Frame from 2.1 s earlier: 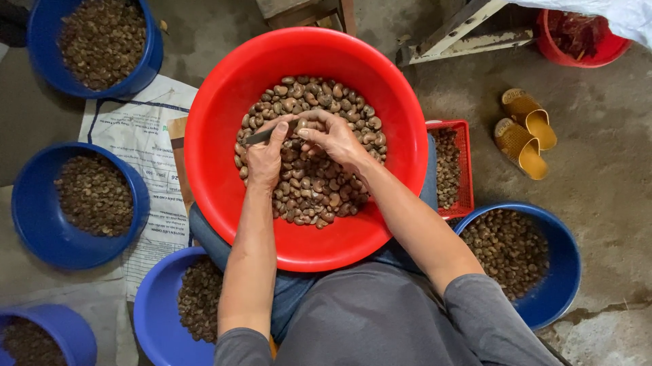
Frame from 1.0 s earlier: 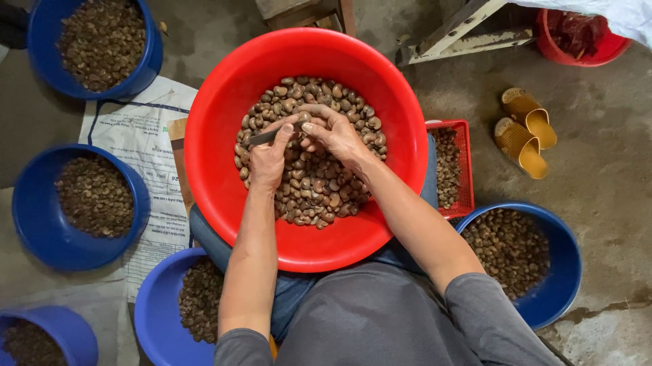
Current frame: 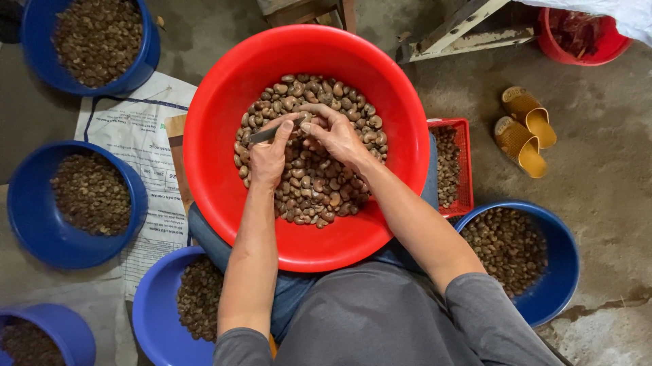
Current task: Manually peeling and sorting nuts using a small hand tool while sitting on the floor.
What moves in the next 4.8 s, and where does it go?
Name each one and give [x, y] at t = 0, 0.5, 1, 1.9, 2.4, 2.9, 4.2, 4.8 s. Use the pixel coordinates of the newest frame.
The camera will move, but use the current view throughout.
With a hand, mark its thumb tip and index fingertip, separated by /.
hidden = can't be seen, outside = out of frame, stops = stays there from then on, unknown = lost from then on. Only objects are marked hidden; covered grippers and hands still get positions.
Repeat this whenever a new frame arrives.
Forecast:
brown cashew nut: [305, 119] [306, 122] [306, 123] [306, 126] [307, 127] [307, 127] [315, 123] [479, 122]
right hand: [307, 126]/[304, 106] [303, 132]/[302, 109] [303, 133]/[302, 111] [306, 135]/[304, 115] [305, 135]/[304, 114] [307, 134]/[305, 115] [313, 132]/[316, 114] [463, 128]/[476, 113]

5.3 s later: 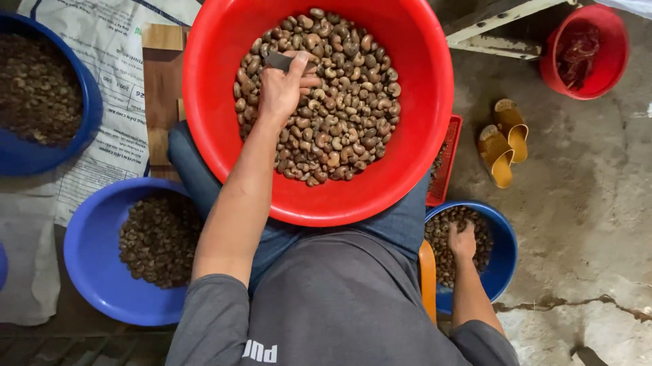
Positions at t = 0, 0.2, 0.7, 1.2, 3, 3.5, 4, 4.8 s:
small dark knife: [279, 62] [281, 59] [287, 61] [311, 70] hidden hidden hidden [269, 54]
left hand: [303, 58]/[307, 54] [307, 57]/[308, 51] [312, 60]/[313, 60] [338, 68]/[336, 64] unknown
right hand: [452, 222]/[469, 221] [464, 201]/[476, 199] [346, 122]/[340, 118] [343, 107]/[344, 102] [319, 82]/[308, 78] [296, 93]/[295, 89] [327, 76]/[313, 77] [308, 66]/[308, 48]

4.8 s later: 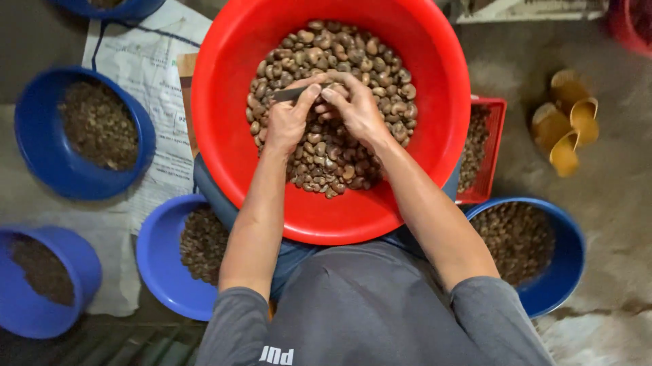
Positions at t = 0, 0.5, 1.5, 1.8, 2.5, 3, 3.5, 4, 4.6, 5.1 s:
small dark knife: [289, 94] [278, 96] [310, 99] [312, 95] [274, 89] [279, 88] [283, 94] [274, 93] stops
brown cashew nut: [332, 89] [322, 86] [515, 168] hidden hidden hidden hidden hidden hidden hidden
left hand: [317, 87]/[322, 76] [306, 91]/[313, 79] [319, 102]/[316, 116] [321, 99]/[319, 110] [291, 81]/[294, 76] [295, 81]/[300, 76] [304, 84]/[312, 78] [300, 83]/[308, 75] stops
right hand: [327, 92]/[326, 75] [320, 92]/[323, 74] [512, 160]/[521, 155] [512, 228]/[521, 229] [326, 101]/[307, 76] [329, 115]/[323, 105] [321, 94]/[322, 75] [313, 92]/[317, 70] [312, 92]/[320, 75] [310, 92]/[320, 75]

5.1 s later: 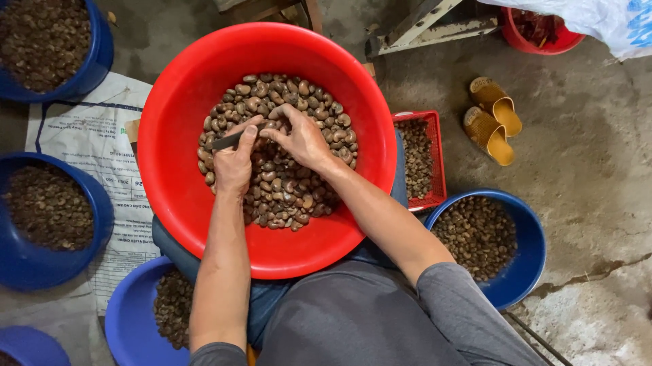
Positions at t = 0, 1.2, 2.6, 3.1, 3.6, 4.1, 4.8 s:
small dark knife: [227, 141] [226, 139] [229, 137] [242, 137] [244, 132] [245, 134] [244, 143]
brown cashew nut: [270, 125] [269, 123] [291, 117] [471, 198] hidden hidden hidden
left hand: [253, 129]/[256, 120] [251, 125]/[255, 117] [252, 126]/[257, 117] [256, 132]/[260, 124] [258, 127]/[261, 119] [256, 129]/[259, 121] [264, 134]/[270, 124]
right hand: [265, 134]/[272, 118] [267, 128]/[272, 118] [285, 125]/[293, 112] [456, 190]/[468, 195] [452, 149]/[460, 137] [293, 153]/[285, 141] [276, 130]/[271, 118]

